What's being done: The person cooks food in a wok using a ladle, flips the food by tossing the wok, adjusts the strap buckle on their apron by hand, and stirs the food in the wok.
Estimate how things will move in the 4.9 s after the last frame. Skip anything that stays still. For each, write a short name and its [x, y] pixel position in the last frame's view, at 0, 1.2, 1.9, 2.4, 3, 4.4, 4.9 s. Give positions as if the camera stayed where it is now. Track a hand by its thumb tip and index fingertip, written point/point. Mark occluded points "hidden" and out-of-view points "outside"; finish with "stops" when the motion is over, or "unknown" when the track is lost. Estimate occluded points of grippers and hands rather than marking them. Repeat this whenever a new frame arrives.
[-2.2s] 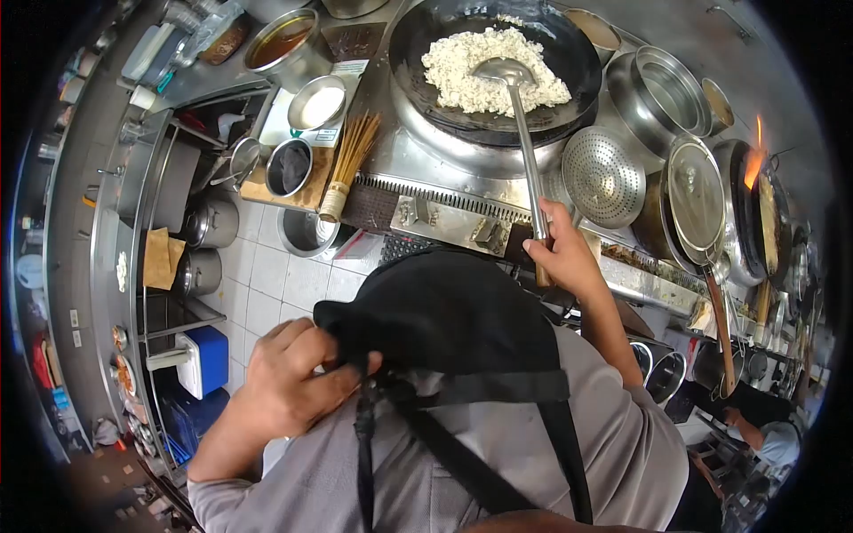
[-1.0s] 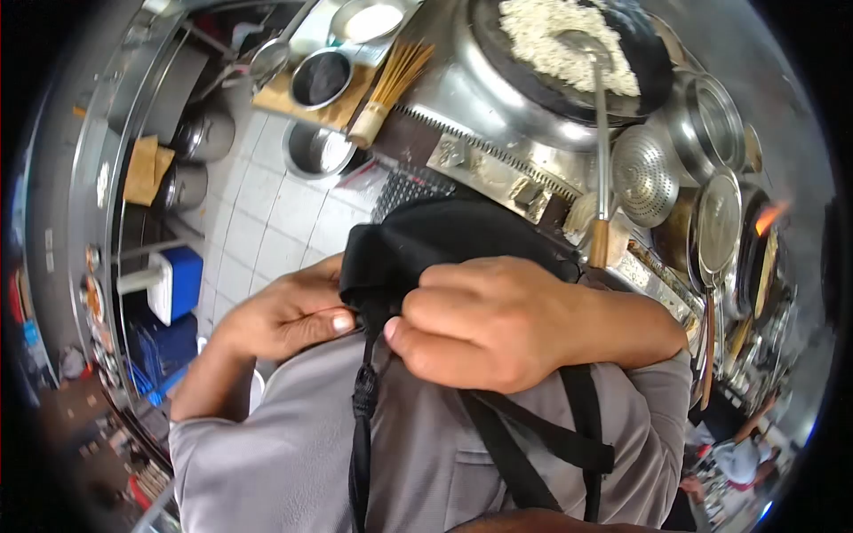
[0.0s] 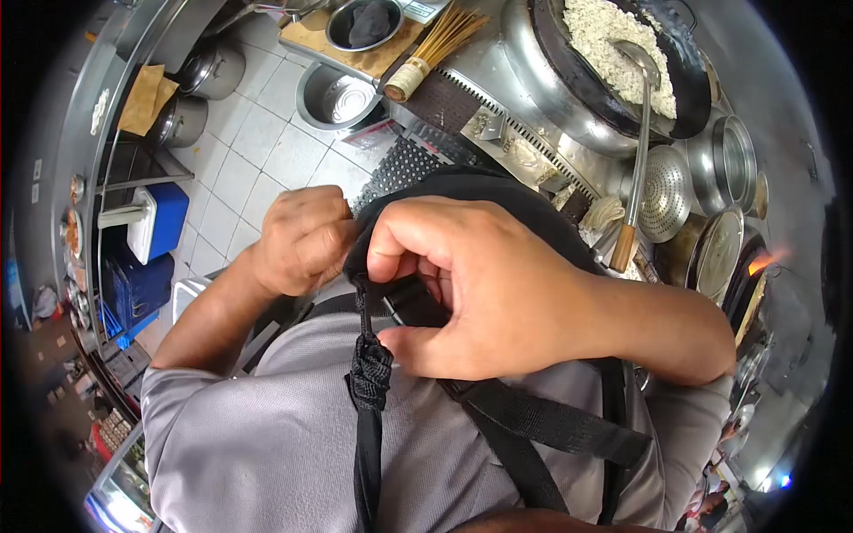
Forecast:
left hand: [360, 254]/[349, 234] [390, 153]/[376, 143] [389, 269]/[360, 253] [343, 251]/[331, 245] [363, 278]/[365, 267] [457, 326]/[488, 311] [481, 296]/[509, 267]
right hand: [396, 329]/[394, 276] [504, 288]/[525, 256] [498, 320]/[504, 283] [443, 322]/[466, 284] [455, 306]/[479, 283] [538, 346]/[549, 325] [551, 329]/[558, 310]

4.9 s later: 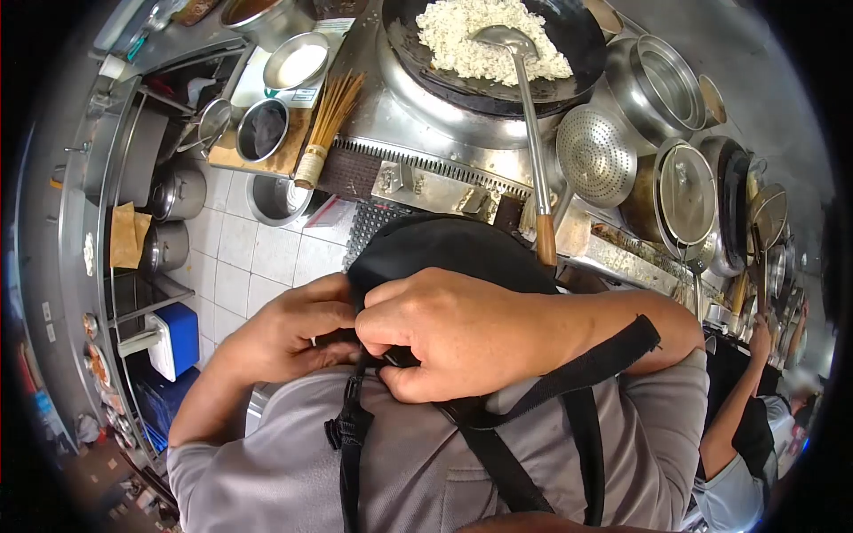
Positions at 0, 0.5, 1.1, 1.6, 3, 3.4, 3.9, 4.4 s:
long metal ladle with wooden handle: [529, 120] [529, 120] [533, 120] [545, 116] [547, 105] [543, 78] [530, 108] [551, 95]
black wok with rice: [494, 45] [494, 45] [494, 45] [490, 31] stops
left hand: [351, 353]/[359, 324] [329, 327]/[331, 311] [306, 259]/[312, 229] [477, 89]/[453, 91] stops
right hand: [395, 370]/[395, 352] [384, 371]/[389, 342] [552, 208]/[570, 164] [515, 226]/[538, 198] [513, 151]/[535, 135] [537, 168]/[545, 142] [533, 189]/[535, 176] [553, 164]/[556, 151]

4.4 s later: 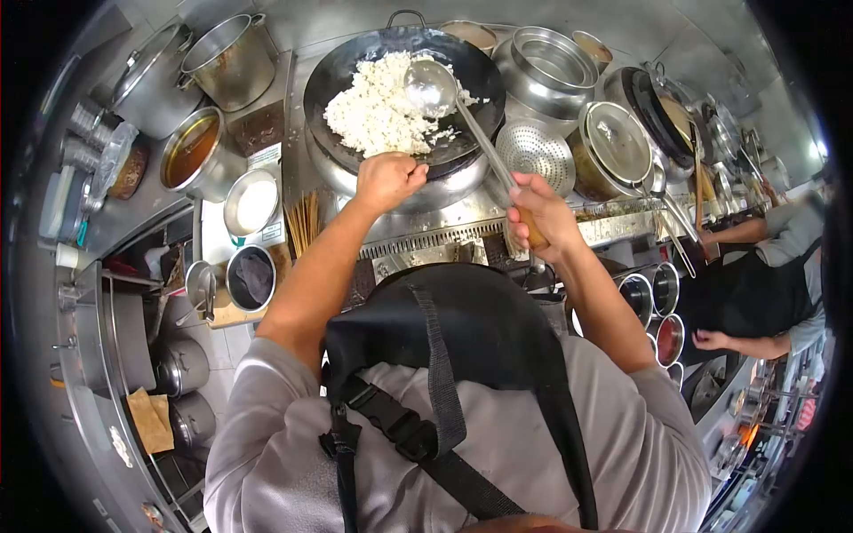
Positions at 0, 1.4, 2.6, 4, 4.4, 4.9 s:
long metal ladle with wooden handle: [480, 136] [441, 86] [469, 189] [460, 130] [461, 157] [465, 175]
left hand: [425, 170]/[404, 178] [426, 168]/[405, 177] [436, 184]/[415, 191] [428, 170]/[405, 179] [427, 168]/[406, 177] [423, 208]/[416, 164]
right hand: [517, 193]/[512, 181] [455, 131]/[458, 122] [538, 277]/[536, 247] [498, 219]/[497, 188] [511, 246]/[511, 219] [481, 317]/[469, 286]

